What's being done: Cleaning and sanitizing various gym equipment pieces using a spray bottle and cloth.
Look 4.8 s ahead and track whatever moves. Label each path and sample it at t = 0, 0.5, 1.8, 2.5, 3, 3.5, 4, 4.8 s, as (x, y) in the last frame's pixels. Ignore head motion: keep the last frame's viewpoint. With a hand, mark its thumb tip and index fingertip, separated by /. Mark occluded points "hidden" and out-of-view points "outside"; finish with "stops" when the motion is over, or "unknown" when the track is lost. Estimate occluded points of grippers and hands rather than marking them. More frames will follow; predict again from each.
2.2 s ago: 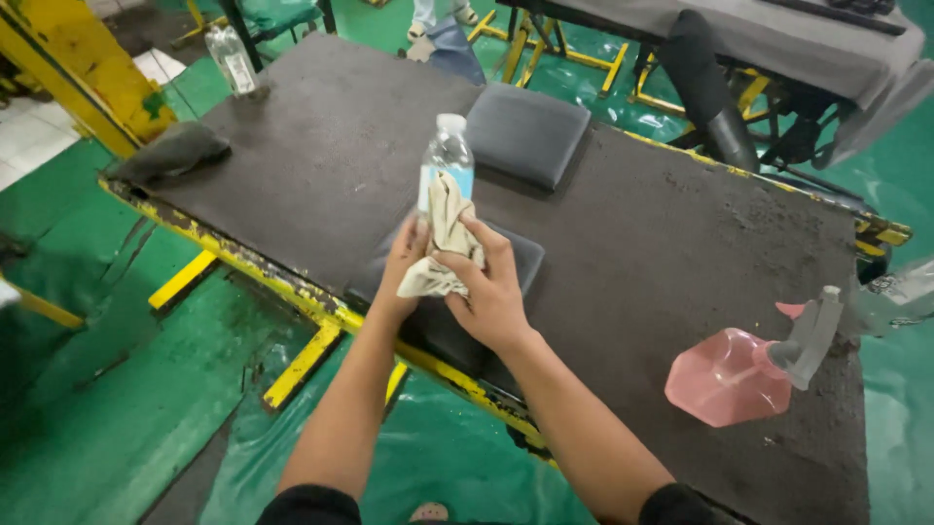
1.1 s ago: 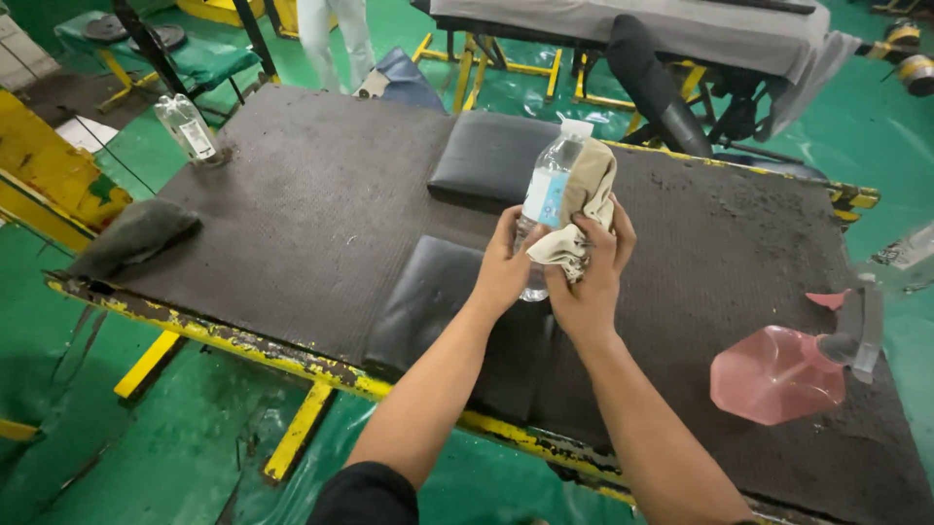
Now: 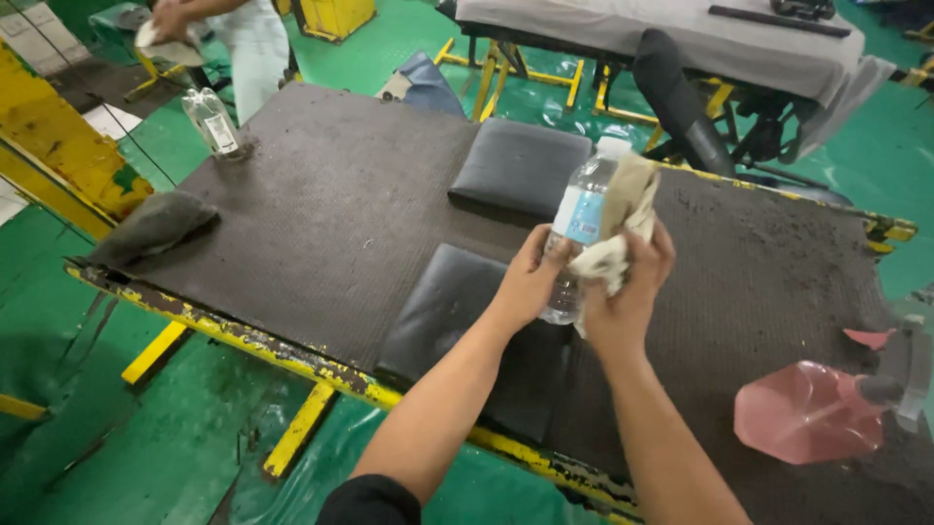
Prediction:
clear water bottle with blue label: (581, 225) (582, 242) (522, 189) (574, 231) (524, 224) (485, 206) (529, 218) (490, 212)
cream cleaning cloth: (622, 222) (646, 213) (529, 259) (625, 251) (565, 234) (523, 251) (580, 238) (539, 248)
left hand: (567, 243)/(573, 238) (576, 272)/(566, 237) (493, 226)/(517, 218) (543, 244)/(550, 234) (535, 255)/(529, 224) (496, 229)/(501, 219) (494, 225)/(528, 219) (462, 220)/(503, 216)
right hand: (590, 266)/(627, 234) (635, 255)/(653, 223) (543, 317)/(528, 279) (615, 259)/(631, 231) (560, 285)/(570, 240) (539, 300)/(543, 264) (573, 254)/(582, 241) (549, 283)/(564, 240)

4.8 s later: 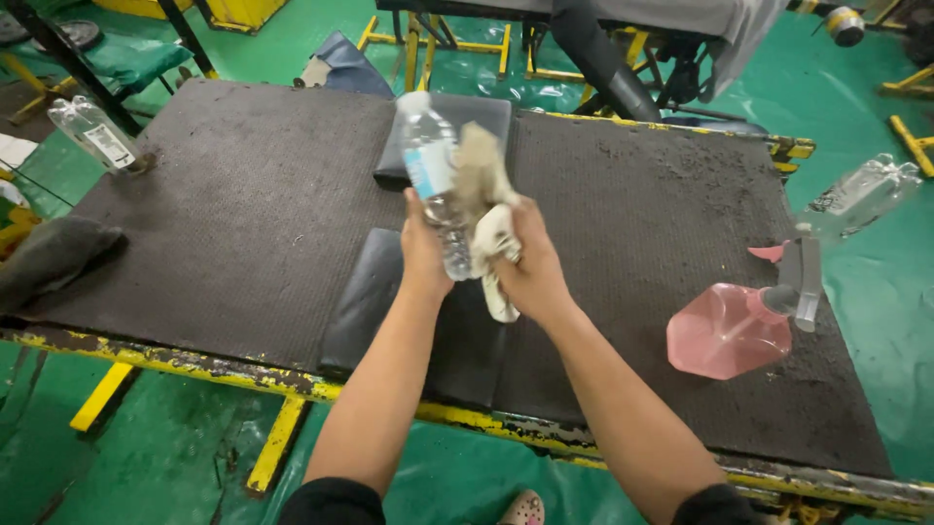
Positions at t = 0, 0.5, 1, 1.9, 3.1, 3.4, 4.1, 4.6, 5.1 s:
clear water bottle with blue label: (435, 182) (470, 199) (489, 219) (510, 197) (664, 382) (824, 353) (813, 304) (840, 339) (840, 339)
cream cleaning cloth: (486, 211) (515, 195) (503, 188) (546, 226) (520, 276) stops
left hand: (408, 193)/(448, 186) (436, 198)/(478, 207) (460, 204)/(498, 213) (505, 208)/(504, 187) (638, 412)/(616, 340) (799, 402)/(776, 322) (793, 379)/(752, 311) (695, 402)/(700, 359) (537, 351)/(518, 322)
right hand: (500, 244)/(509, 200) (517, 232)/(526, 191) (513, 230)/(517, 189) (545, 224)/(550, 193) (620, 419)/(615, 353) (756, 393)/(789, 323) (749, 349)/(792, 301) (774, 395)/(860, 360) (660, 339)/(723, 303)

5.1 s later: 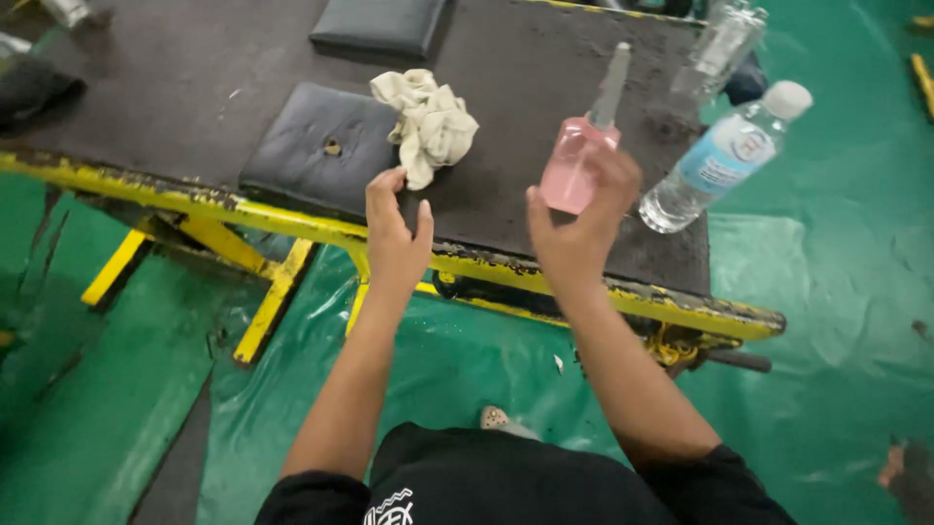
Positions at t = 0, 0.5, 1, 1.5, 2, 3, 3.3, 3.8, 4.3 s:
cream cleaning cloth: (428, 124) (428, 124) (362, 122) (211, 138) (200, 141) (214, 148) (213, 146) (222, 177) (249, 159)
pink spray bottle: (579, 160) (556, 194) (409, 271) (263, 321) (213, 307) (403, 198) (329, 194) stops
left hand: (423, 203)/(404, 171) (430, 203)/(390, 132) (368, 148)/(336, 104) (223, 154)/(192, 131) (213, 161)/(184, 139) (227, 166)/(193, 140) (213, 166)/(190, 138) (186, 153)/(250, 153) (222, 163)/(201, 119)
right hand: (528, 195)/(579, 156) (557, 164)/(622, 102) (451, 202)/(462, 183) (283, 243)/(293, 242) (241, 237)/(259, 236) (492, 139)/(526, 125) (447, 189)/(517, 161) (259, 197)/(279, 167) (301, 170)/(331, 128)

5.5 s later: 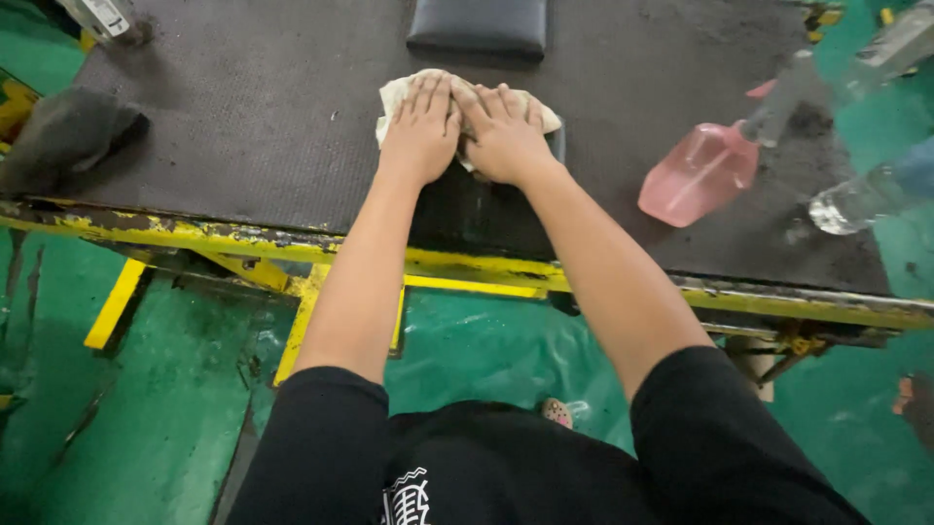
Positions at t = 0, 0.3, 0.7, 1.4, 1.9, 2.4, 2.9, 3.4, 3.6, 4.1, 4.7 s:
cream cleaning cloth: (464, 114) (455, 123) (463, 160) (485, 159) (491, 117) (496, 174) (455, 182) (438, 135) (433, 122) (443, 185) (510, 168)
left hand: (458, 115)/(443, 76) (455, 139)/(439, 96) (463, 195)/(450, 146) (491, 186)/(494, 136) (500, 122)/(493, 84) (509, 202)/(501, 154) (466, 208)/(449, 154) (430, 149)/(405, 103) (426, 130)/(404, 88) (439, 199)/(419, 150) (525, 187)/(516, 129)
right hand: (463, 144)/(458, 87) (464, 164)/(454, 107) (468, 221)/(466, 165) (479, 217)/(503, 148) (492, 151)/(508, 91) (514, 230)/(518, 171) (464, 239)/(456, 174) (425, 183)/(421, 114) (422, 165)/(421, 100) (443, 230)/(432, 164) (511, 214)/(531, 151)

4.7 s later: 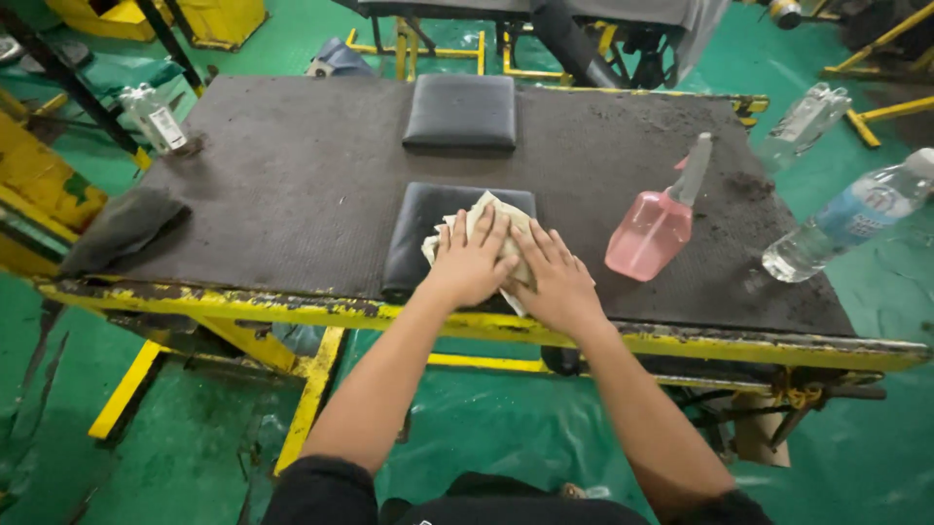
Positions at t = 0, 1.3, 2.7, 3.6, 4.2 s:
cream cleaning cloth: (499, 245) (414, 252) (422, 215) (409, 201) (407, 190)
left hand: (514, 261)/(503, 214) (415, 266)/(393, 229) (408, 230)/(389, 199) (407, 209)/(407, 188) (398, 202)/(398, 182)
right hand: (503, 283)/(517, 229) (415, 297)/(405, 236) (411, 256)/(407, 201) (395, 220)/(404, 178) (397, 217)/(403, 178)

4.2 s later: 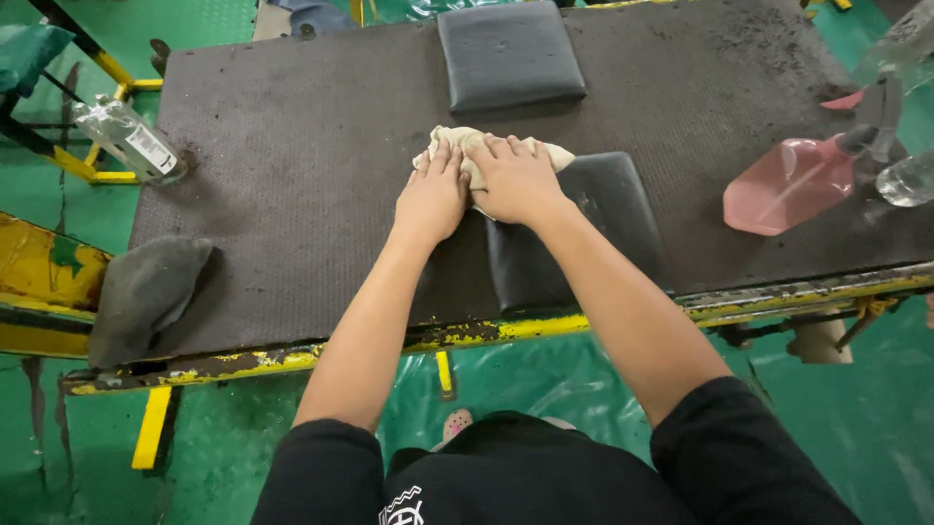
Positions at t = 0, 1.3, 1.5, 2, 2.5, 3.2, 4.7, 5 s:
cream cleaning cloth: (476, 160) (509, 100) (508, 91) (506, 67) (509, 60) (522, 92) (538, 56) (539, 52)
left hand: (467, 176)/(456, 150) (508, 112)/(491, 79) (506, 100)/(491, 69) (498, 75)/(484, 47) (500, 64)/(488, 41) (513, 105)/(500, 73) (539, 62)/(527, 33) (535, 64)/(527, 35)
right hand: (475, 196)/(471, 148) (513, 134)/(508, 80) (509, 121)/(506, 70) (501, 94)/(499, 46) (504, 82)/(506, 37) (524, 120)/(520, 71) (547, 74)/(546, 34) (550, 71)/(547, 31)

